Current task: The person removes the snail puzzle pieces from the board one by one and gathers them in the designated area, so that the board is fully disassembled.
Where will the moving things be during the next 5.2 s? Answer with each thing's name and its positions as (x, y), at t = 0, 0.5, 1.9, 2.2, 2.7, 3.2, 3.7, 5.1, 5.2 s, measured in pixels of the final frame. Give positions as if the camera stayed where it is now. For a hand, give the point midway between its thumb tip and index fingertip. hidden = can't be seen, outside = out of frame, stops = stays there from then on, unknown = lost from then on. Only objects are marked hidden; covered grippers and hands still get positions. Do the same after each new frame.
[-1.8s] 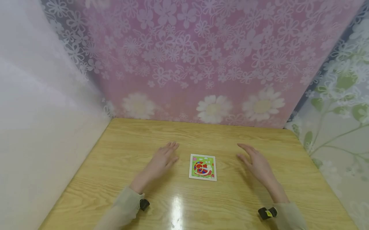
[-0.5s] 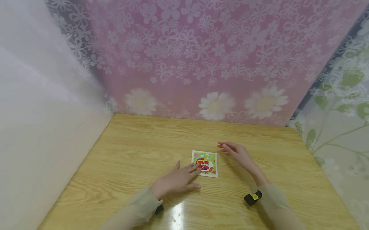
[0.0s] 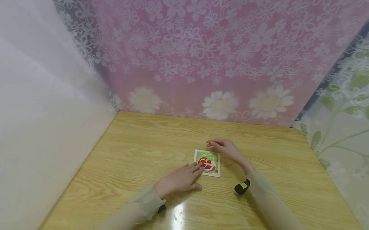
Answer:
green puzzle piece with pink flower: (199, 155) (199, 155) (198, 154) (199, 154) (199, 153) (199, 152) (198, 152) (208, 150) (210, 150)
right hand: (213, 142) (204, 144) (201, 153) (202, 154) (201, 153) (201, 152) (202, 150) (212, 146) (214, 146)

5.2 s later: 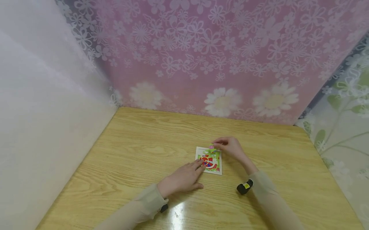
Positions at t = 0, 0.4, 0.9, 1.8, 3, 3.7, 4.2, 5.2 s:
green puzzle piece with pink flower: (212, 148) (222, 148) (236, 146) (239, 147) stops
right hand: (216, 144) (226, 144) (242, 141) (243, 144) (241, 144) (241, 141) (233, 143) (215, 144)

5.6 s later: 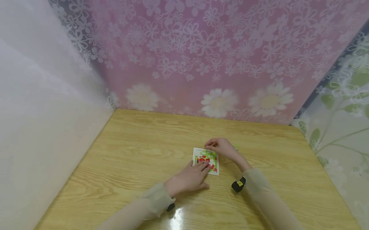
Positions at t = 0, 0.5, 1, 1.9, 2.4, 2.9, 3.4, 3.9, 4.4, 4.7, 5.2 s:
green puzzle piece with red tab: (206, 153) (206, 153) (206, 153) (206, 153) (205, 153) (206, 149) (207, 149) (211, 148) (221, 148) (228, 149) (241, 147)
right hand: (209, 146) (208, 149) (208, 152) (210, 152) (211, 150) (211, 146) (212, 146) (217, 145) (225, 145) (234, 145) (246, 143)

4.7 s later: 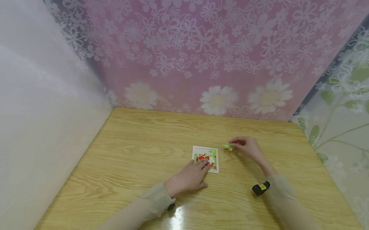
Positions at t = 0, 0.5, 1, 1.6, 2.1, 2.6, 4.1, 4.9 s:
green puzzle piece with red tab: (228, 147) (240, 144) (246, 145) (247, 146) (247, 147) (247, 147) hidden (247, 147)
right hand: (233, 143) (245, 141) (251, 141) (251, 143) (251, 143) (250, 143) (227, 142) (218, 150)

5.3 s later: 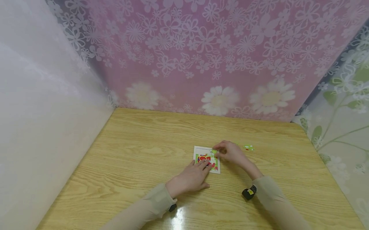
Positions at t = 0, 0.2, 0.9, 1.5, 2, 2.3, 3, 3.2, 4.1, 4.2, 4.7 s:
green and white corner puzzle piece: (214, 153) (214, 153) (215, 152) (216, 149) (217, 148) (219, 149) (231, 147) (238, 146) (265, 148) stops
right hand: (217, 152) (217, 153) (217, 153) (221, 147) (222, 145) (223, 145) (236, 143) (243, 142) (272, 143) (271, 144) (267, 146)

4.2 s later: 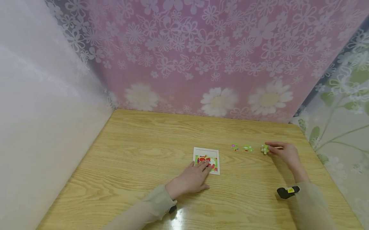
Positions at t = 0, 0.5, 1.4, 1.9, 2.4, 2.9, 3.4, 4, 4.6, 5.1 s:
right hand: (270, 145) (266, 146) (266, 145) (259, 142) (239, 141) (217, 144) (204, 152) (201, 156) stops

